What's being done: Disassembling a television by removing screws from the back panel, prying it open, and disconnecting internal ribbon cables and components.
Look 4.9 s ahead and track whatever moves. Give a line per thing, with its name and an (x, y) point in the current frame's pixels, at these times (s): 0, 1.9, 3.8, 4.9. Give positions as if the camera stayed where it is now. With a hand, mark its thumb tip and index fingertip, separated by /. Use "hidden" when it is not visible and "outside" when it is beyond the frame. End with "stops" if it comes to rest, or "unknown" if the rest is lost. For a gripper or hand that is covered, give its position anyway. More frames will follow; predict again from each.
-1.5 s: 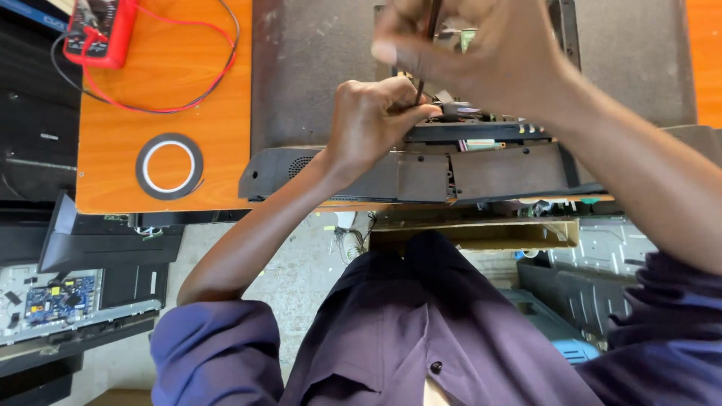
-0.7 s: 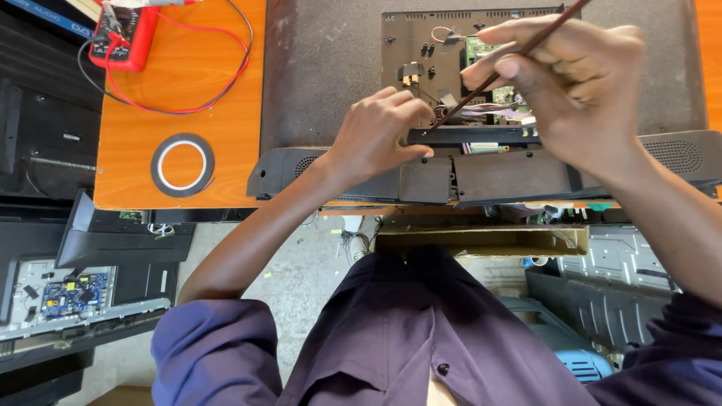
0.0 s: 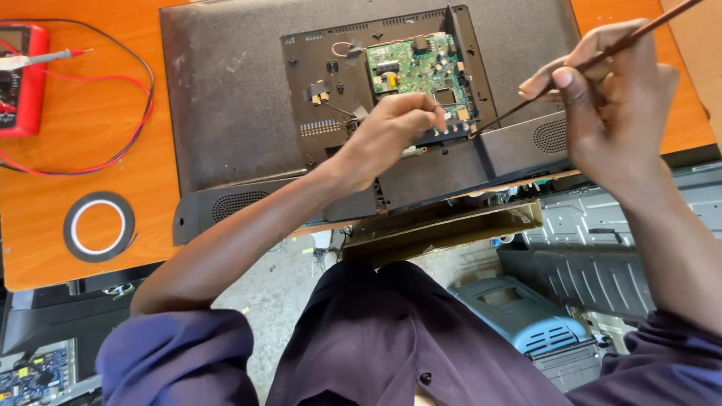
long screwdriver with yellow-black handle: (615, 48) (611, 35) hidden (597, 59)
black plastic port cover strip: (426, 138) (426, 138) (426, 138) (398, 148)
left hand: (430, 116)/(445, 130) (519, 109)/(490, 114) (403, 72)/(414, 92) (336, 159)/(328, 164)
right hand: (559, 63)/(576, 62) (511, 16)/(532, 50) outside (464, 134)/(463, 128)

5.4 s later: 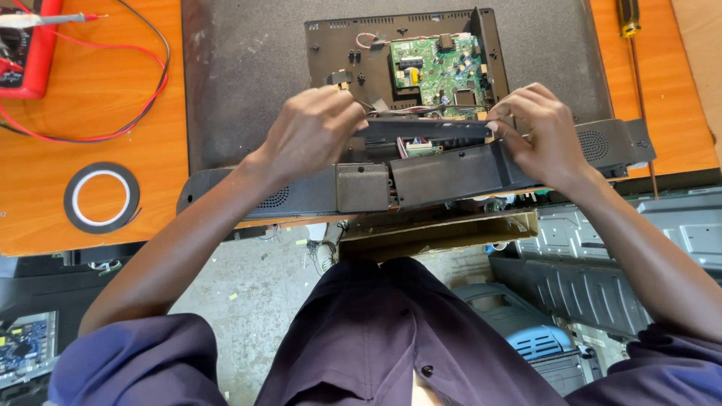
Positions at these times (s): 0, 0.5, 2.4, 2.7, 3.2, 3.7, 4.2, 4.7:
black plastic port cover strip: (426, 129) (295, 74) (291, 89) stops
black speaker housing with stepped end: (291, 194) (291, 194) (266, 143) (258, 149) stops
left hand: (361, 116)/(351, 125) (245, 92)/(243, 104) (292, 142)/(273, 118) (391, 184)/(385, 183) (407, 188)/(407, 184) stops
right hand: (492, 125)/(493, 123) (611, 115)/(627, 68) (466, 100)/(465, 93) (440, 170)/(447, 168) (426, 181)/(430, 182) (431, 184)/(431, 181) (431, 183)/(434, 185) (429, 184)/(432, 188)

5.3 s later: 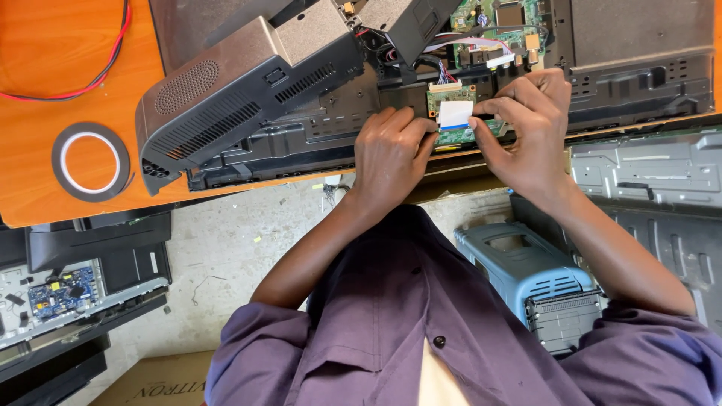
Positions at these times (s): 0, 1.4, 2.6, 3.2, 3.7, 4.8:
left hand: (434, 132)/(429, 131) (434, 129)/(432, 125) (430, 92)/(432, 83) (435, 91)/(424, 83) (425, 80)/(423, 82) (439, 90)/(425, 85)
right hand: (467, 113)/(474, 112) (465, 88)/(468, 99) (471, 92)/(481, 81) (471, 82)/(473, 77) (472, 81)/(472, 72) (476, 83)/(474, 79)

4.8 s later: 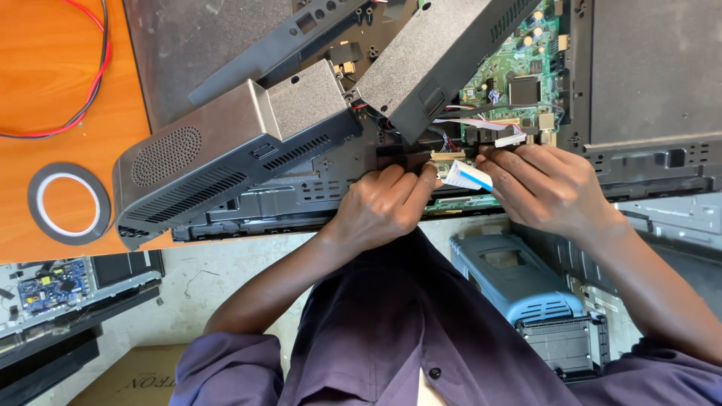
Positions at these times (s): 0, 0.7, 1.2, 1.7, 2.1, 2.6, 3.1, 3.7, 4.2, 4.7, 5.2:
small green circuit board with white ribbon cable: (456, 169) (464, 164) (473, 161) (461, 153) (462, 147) (461, 147) (435, 188) (427, 204) (416, 185) (408, 183) (406, 186)
left hand: (441, 178)/(427, 167) (430, 173)/(431, 169) (445, 174)/(436, 176) (429, 152)/(429, 151) (429, 147)/(432, 145) (429, 146)/(431, 144) (412, 184)/(412, 182) (403, 193)/(407, 200) (393, 209)/(398, 192) (418, 206)/(396, 226) (407, 205)/(394, 234)
right hand: (482, 169)/(479, 163) (490, 162)/(485, 166) (499, 163)/(493, 163) (491, 146)/(488, 149) (491, 138)/(498, 144) (491, 137)/(499, 151) (458, 206)/(456, 194) (450, 184)/(410, 173) (437, 189)/(424, 161) (429, 183)/(427, 156) (427, 182)/(428, 156)

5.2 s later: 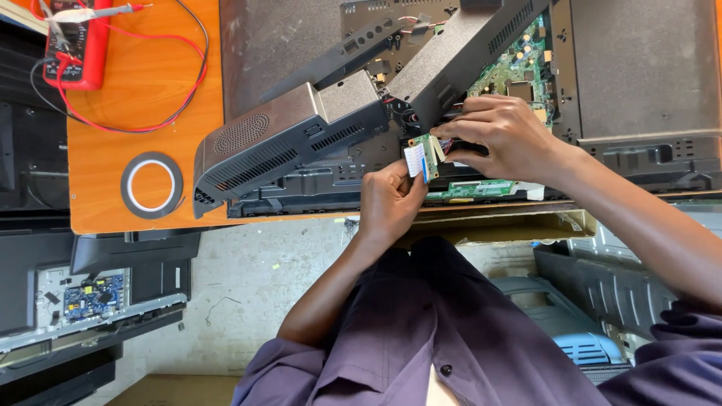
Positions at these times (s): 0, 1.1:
small green circuit board with white ribbon cable: (423, 158) (435, 206)
left hand: (423, 171)/(413, 195) (449, 228)/(443, 220)
right hand: (441, 158)/(442, 136) (452, 210)/(445, 191)

